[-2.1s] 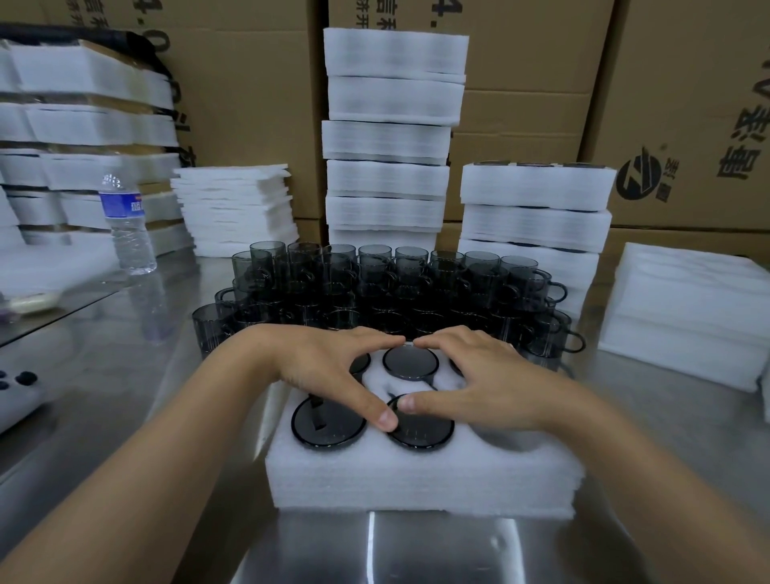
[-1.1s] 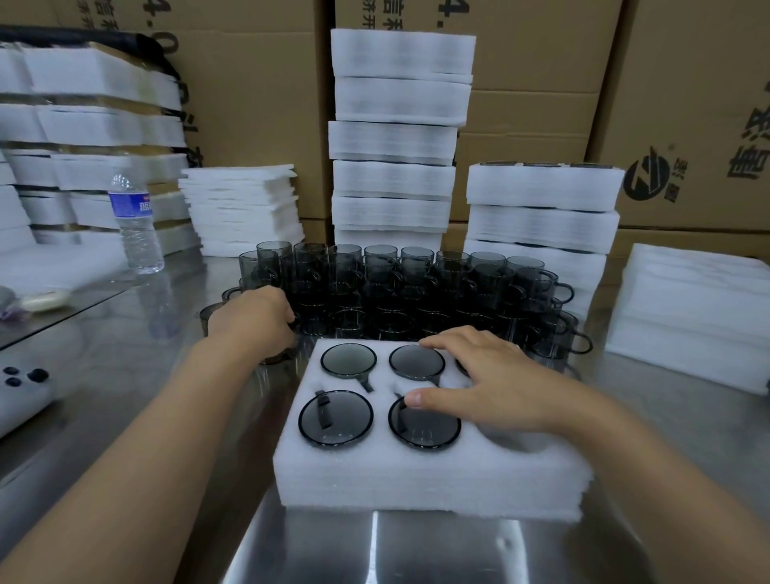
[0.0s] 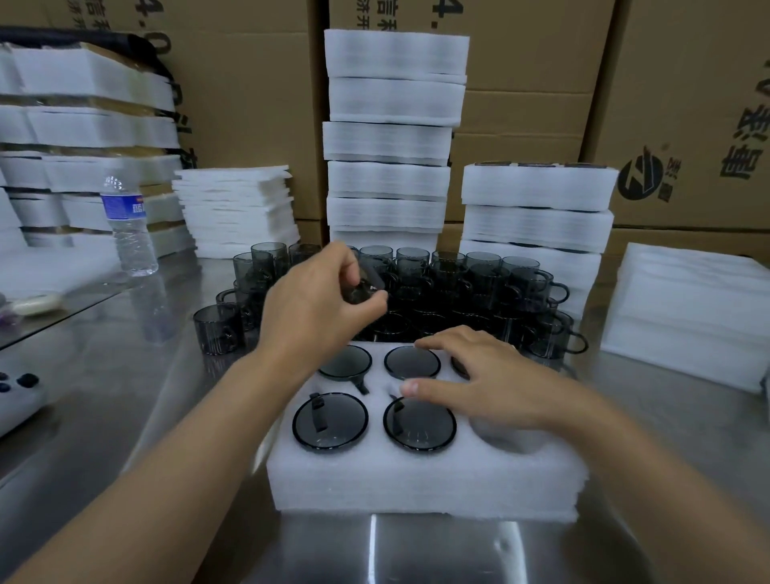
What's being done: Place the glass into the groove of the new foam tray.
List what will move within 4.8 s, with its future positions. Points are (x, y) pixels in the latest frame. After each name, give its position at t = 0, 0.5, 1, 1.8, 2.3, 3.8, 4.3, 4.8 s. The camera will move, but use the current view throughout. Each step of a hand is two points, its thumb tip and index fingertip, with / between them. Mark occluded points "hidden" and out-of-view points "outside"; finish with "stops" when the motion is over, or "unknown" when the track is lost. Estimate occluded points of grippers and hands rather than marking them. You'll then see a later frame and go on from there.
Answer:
smoky glass cup with handle: (361, 277) (421, 310) (438, 307) (430, 310) (446, 312) (415, 327) (463, 333) (517, 401)
left hand: (383, 291)/(350, 289) (433, 351)/(417, 334) (446, 350)/(430, 313) (438, 347)/(433, 265) (435, 355)/(434, 279) (436, 368)/(442, 262) (449, 385)/(446, 259) (442, 379)/(457, 307)
right hand: (407, 385)/(405, 338) (437, 296)/(435, 304) (461, 295)/(448, 306) (460, 304)/(427, 294) (467, 295)/(449, 291) (394, 375)/(412, 288) (465, 355)/(453, 306) (556, 426)/(498, 373)

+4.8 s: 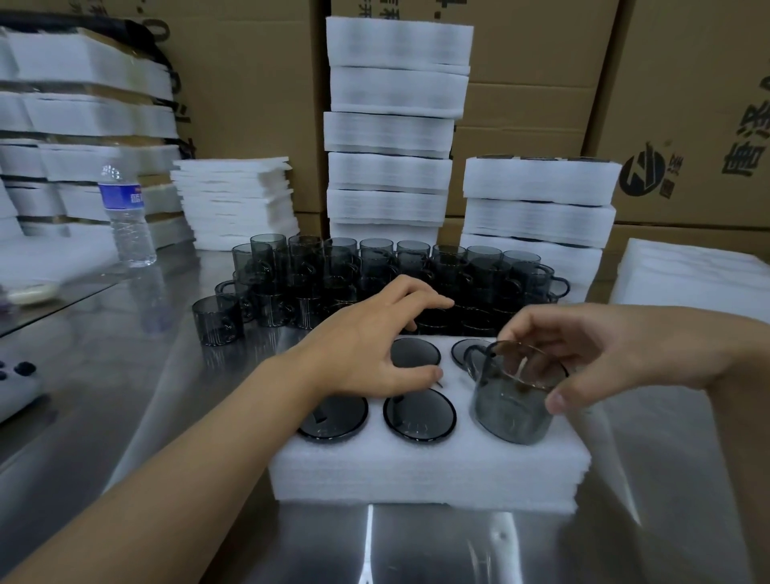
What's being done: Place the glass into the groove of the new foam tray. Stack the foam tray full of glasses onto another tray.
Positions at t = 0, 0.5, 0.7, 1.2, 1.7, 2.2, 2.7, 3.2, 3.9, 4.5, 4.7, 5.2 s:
smoky glass cup with handle: (517, 393) (509, 400) (511, 399) (508, 422) (510, 432) (507, 427) (505, 423) (502, 418) (688, 117) (601, 93) hidden hidden
white foam tray filled with glasses: (426, 432) (426, 432) (426, 432) (426, 432) (426, 432) (426, 432) (426, 432) (422, 431) (608, 145) (550, 111) (538, 135) (542, 134)
left hand: (443, 371)/(458, 299) (441, 368)/(456, 308) (425, 339)/(440, 302) (422, 340)/(429, 322) (417, 347)/(429, 330) (411, 347)/(424, 326) (427, 353)/(426, 338) (394, 339)/(376, 370) (524, 132)/(544, 99) (498, 101)/(506, 88) (481, 117)/(491, 107) (473, 176)/(486, 180)
right hand: (557, 418)/(499, 365) (534, 404)/(463, 340) (451, 279)/(417, 265) (412, 360)/(406, 309) (398, 382)/(402, 325) (408, 383)/(399, 331) (410, 374)/(396, 333) (479, 371)/(485, 401) (686, 156)/(702, 131) (607, 112)/(615, 93) (590, 130)/(597, 115) (680, 217)/(680, 225)

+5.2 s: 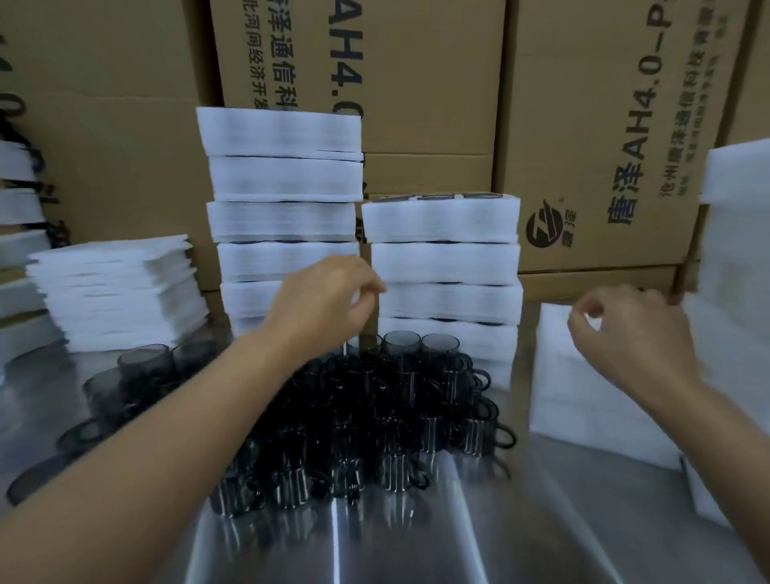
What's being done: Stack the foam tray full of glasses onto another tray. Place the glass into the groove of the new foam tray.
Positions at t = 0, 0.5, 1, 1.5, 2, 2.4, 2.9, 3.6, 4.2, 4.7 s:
white foam tray with six grooves: (596, 359) (608, 363) (459, 467) (328, 522) outside outside outside outside outside outside
smoky glass cup with handle: (42, 484) (42, 484) (42, 484) (42, 484) (42, 484) (15, 488) (38, 494) (234, 456) (302, 483) (311, 488)
left hand: (370, 283)/(385, 282) (299, 532)/(320, 529) (225, 506)/(260, 503) (86, 472)/(119, 437) (184, 447)/(195, 443) (56, 506)/(27, 459) (103, 487)/(68, 489) (254, 501)/(225, 487) (318, 547)/(282, 424) (318, 550)/(302, 448)
right hand: (579, 308)/(581, 312) (566, 356)/(576, 326) outside/(475, 489) outside outside outside outside outside (294, 487)/(292, 479) (331, 498)/(306, 472)

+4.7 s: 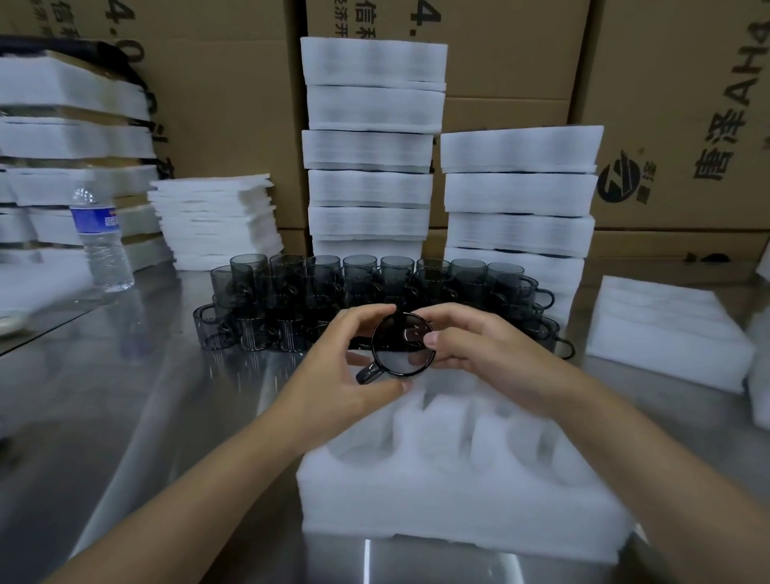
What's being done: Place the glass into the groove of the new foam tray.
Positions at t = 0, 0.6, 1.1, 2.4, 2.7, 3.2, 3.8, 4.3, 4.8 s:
smoky glass cup with handle: (402, 343) (397, 345) (396, 344) (375, 350) (376, 360) (375, 369) stops
smoky glass cup with handle: hidden hidden hidden hidden hidden hidden (471, 342) (482, 335) (448, 309)
left hand: (409, 384)/(399, 307) (412, 383)/(402, 314) (412, 382)/(400, 310) (401, 363)/(382, 313) (405, 376)/(383, 329) (401, 372)/(389, 352) (393, 369)/(381, 386) (393, 369)/(389, 377) (401, 374)/(388, 362)
right hand: (423, 342)/(402, 325) (413, 338)/(400, 326) (410, 339)/(399, 325) (418, 323)/(398, 329) (418, 322)/(398, 330) (487, 280)/(471, 278) (466, 341)/(445, 331) (466, 340)/(463, 326) (451, 312)/(452, 303)

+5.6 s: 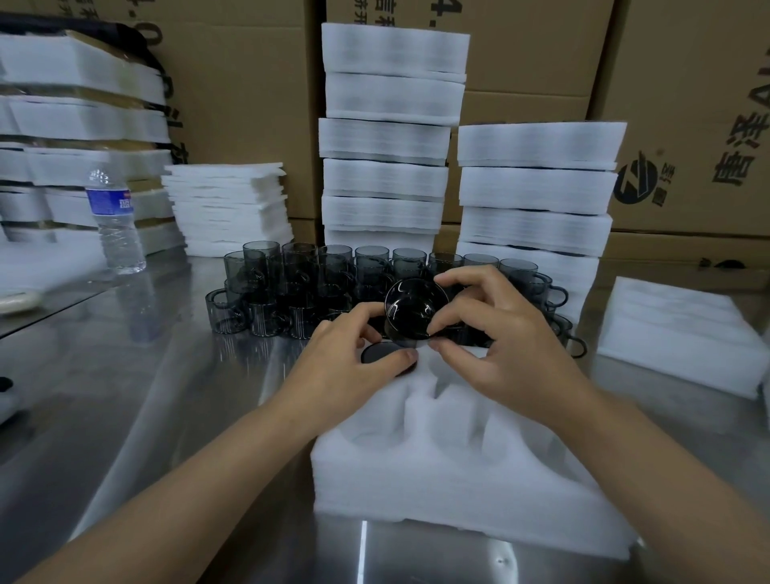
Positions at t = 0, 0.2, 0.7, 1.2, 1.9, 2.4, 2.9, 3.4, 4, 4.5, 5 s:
smoky glass cup with handle: (416, 308) (417, 307) (419, 310) (419, 309) (418, 310) (421, 310) (425, 308) (442, 318) (464, 336) (466, 350) (460, 358)
left hand: (417, 353)/(402, 316) (415, 348)/(402, 308) (415, 351)/(402, 316) (415, 351)/(403, 319) (415, 352)/(398, 315) (415, 352)/(400, 313) (408, 343)/(402, 293) (400, 332)/(407, 287) (404, 330)/(381, 280) (403, 332)/(382, 283) (403, 335)/(392, 295)
right hand: (436, 338)/(432, 332) (435, 335)/(432, 329) (434, 337)/(426, 284) (433, 336)/(425, 284) (434, 338)/(423, 286) (434, 342)/(430, 272) (432, 340)/(440, 266) (422, 348)/(455, 289) (432, 315)/(465, 297) (427, 337)/(445, 322) (413, 362)/(446, 337)

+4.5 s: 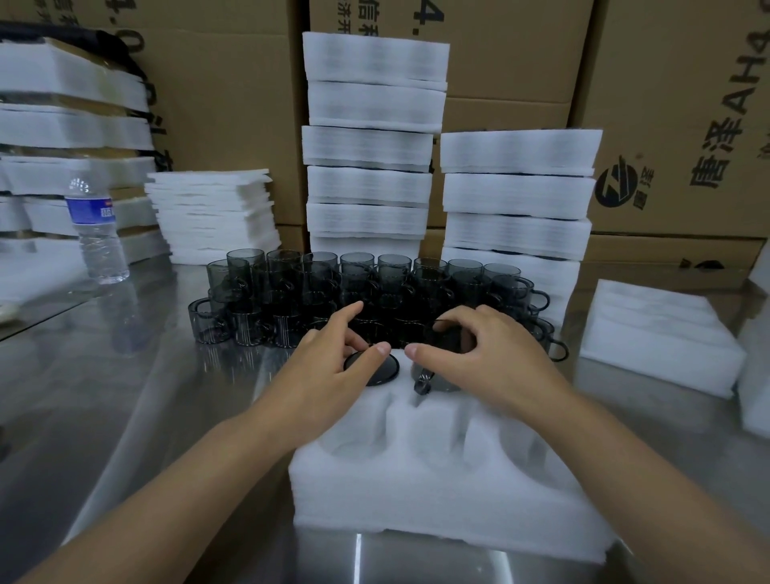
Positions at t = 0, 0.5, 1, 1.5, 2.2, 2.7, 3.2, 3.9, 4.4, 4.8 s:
smoky glass cup with handle: (443, 359) (438, 366) (437, 374) (434, 373) (431, 381) stops
smoky glass cup with handle: hidden hidden hidden hidden hidden (445, 339) (428, 287) (397, 324) (393, 319) (401, 317)
left hand: (384, 341)/(364, 291) (384, 344)/(375, 303) (380, 347)/(382, 326) (363, 341)/(371, 326) (381, 360)/(391, 350) (381, 362)/(391, 352) (383, 359)/(377, 301) (396, 364)/(388, 295) stops
right hand: (407, 346)/(427, 329) (393, 370)/(429, 344) (414, 358)/(422, 323) (412, 366)/(422, 332) (422, 337)/(411, 333) (437, 341)/(453, 360) (431, 301)/(448, 313) (436, 329)/(416, 299) (419, 348)/(400, 286) (411, 352)/(406, 298)

